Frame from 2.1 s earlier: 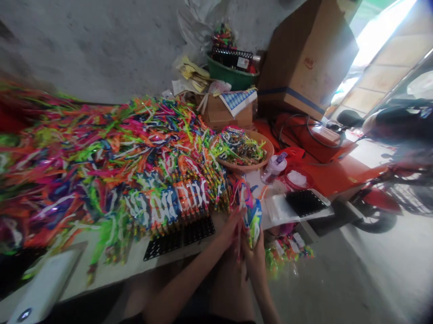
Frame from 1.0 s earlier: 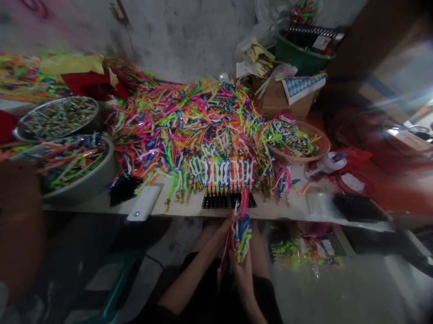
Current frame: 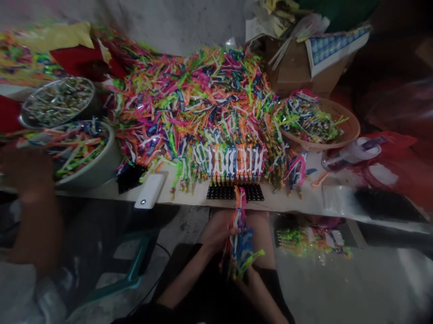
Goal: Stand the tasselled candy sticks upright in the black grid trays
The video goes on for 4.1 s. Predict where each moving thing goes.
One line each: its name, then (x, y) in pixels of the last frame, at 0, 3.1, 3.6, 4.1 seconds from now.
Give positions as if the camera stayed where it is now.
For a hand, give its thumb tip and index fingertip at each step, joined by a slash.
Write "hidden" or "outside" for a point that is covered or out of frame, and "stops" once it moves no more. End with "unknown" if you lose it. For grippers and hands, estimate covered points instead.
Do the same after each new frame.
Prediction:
bunch of tasselled candy sticks: (240, 243) (225, 253) (211, 249) (200, 242)
left hand: (241, 232)/(245, 220) (225, 260)/(229, 237) (205, 237)/(208, 228) (199, 231)/(205, 220)
right hand: (233, 277)/(232, 257) (211, 193)/(210, 193) (214, 200)/(210, 196) (223, 212)/(222, 213)

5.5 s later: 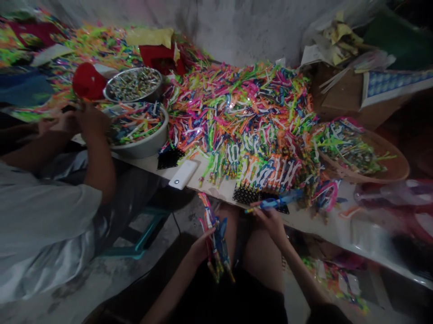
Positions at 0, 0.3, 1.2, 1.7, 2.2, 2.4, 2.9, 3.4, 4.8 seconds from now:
bunch of tasselled candy sticks: hidden (218, 243) (219, 242) (219, 242) (216, 241) (218, 242) (213, 228) (215, 228) (209, 225)
blue tasselled candy stick: (272, 202) (260, 191) (243, 187) (241, 187) (240, 184) (241, 183) (241, 183) (241, 183) hidden
right hand: (256, 209)/(253, 207) (243, 195)/(242, 195) (235, 193)/(239, 197) (234, 192)/(237, 196) (239, 199)/(242, 195) (243, 201)/(244, 197) (229, 239)/(225, 237) (232, 252)/(228, 241) (240, 203)/(242, 203)

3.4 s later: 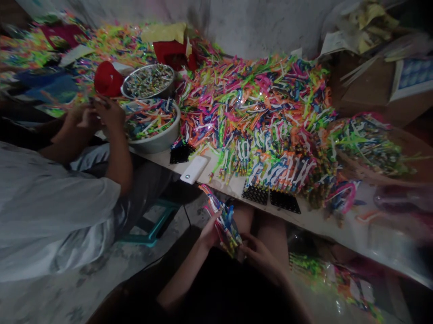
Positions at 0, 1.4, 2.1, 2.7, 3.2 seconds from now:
blue tasselled candy stick: hidden (269, 196) (253, 186) (248, 185) (250, 180)
left hand: (222, 210)/(228, 215) (224, 216)/(223, 208) (229, 226)/(226, 205) (230, 222)/(227, 204) (238, 233)/(234, 215)
right hand: (240, 247)/(236, 236) (250, 200)/(251, 200) (244, 196)/(247, 196) (244, 198)/(246, 196) (241, 231)/(236, 228)

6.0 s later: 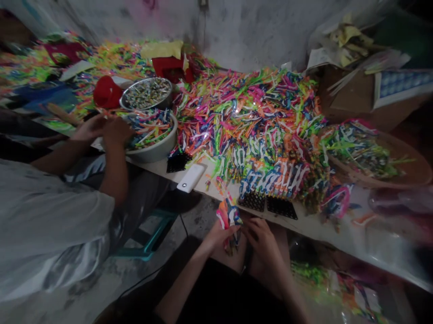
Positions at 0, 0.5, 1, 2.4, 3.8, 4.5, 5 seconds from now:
bunch of tasselled candy sticks: (229, 221) (227, 223) (220, 222) (214, 224) (224, 217) (219, 221) (213, 223)
pink tasselled candy stick: hidden (282, 191) (260, 195) (254, 188) (251, 182) stops
lime green tasselled candy stick: hidden hidden hidden (217, 216) (228, 213) (232, 216) (262, 195)
left hand: (243, 227)/(238, 220) (239, 226)/(234, 218) (230, 224)/(228, 220) (226, 229)/(222, 225) (234, 219)/(235, 213) (229, 219)/(229, 209) (222, 221)/(221, 212)
right hand: (243, 229)/(239, 223) (255, 206)/(255, 204) (246, 198)/(246, 199) (246, 200)/(248, 194) (239, 228)/(234, 231) (239, 239)/(234, 239) (247, 201)/(249, 201)

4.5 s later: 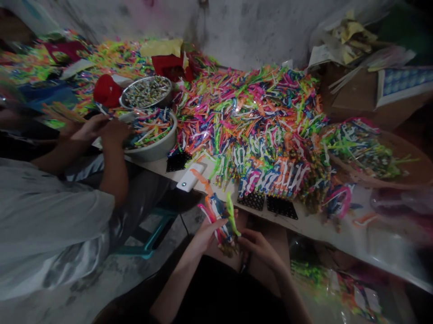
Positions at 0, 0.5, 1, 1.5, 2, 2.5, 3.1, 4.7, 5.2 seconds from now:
bunch of tasselled candy sticks: (219, 221) (212, 223) (209, 225) (208, 226) (208, 228) (214, 221) (219, 216) (213, 220) hidden
lime green tasselled candy stick: (231, 216) (262, 195) (252, 192) (250, 192) (250, 190) (248, 190) (249, 186) stops
blue and white tasselled candy stick: hidden hidden hidden hidden (211, 222) (217, 217) (243, 209) (257, 189) (257, 187)
left hand: (228, 219)/(229, 209) (221, 221)/(220, 212) (217, 223)/(217, 213) (217, 223)/(217, 213) (217, 225)/(214, 215) (224, 220)/(223, 214) (235, 216)/(230, 214) (225, 218)/(223, 220) unknown
right hand: (238, 239)/(233, 239) (246, 201)/(249, 201) (245, 200)/(246, 203) (245, 200)/(244, 202) (243, 200)/(243, 203) (242, 198)/(244, 204) (241, 233)/(241, 233) (251, 195)/(251, 195) (251, 196)/(250, 196)

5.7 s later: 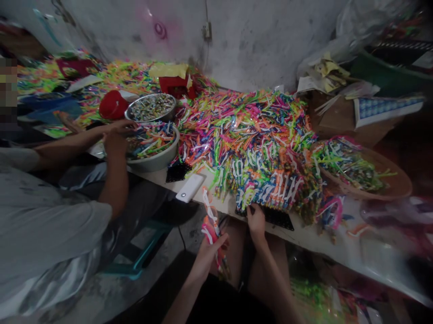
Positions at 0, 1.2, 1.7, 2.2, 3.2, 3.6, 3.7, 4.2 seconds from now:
bunch of tasselled candy sticks: hidden (227, 244) (223, 245) (220, 240) (235, 237) (240, 240) (240, 238) (226, 236)
orange tasselled candy stick: hidden (280, 206) (260, 203) (252, 215) (253, 250) (246, 246) (250, 244) (260, 212)
right hand: (248, 206)/(248, 205) (258, 217)/(257, 215) (249, 210)/(250, 209) (250, 212)/(247, 212) (251, 231)/(243, 219) (254, 233)/(250, 223) (254, 229)/(250, 220) (249, 209)/(248, 213)

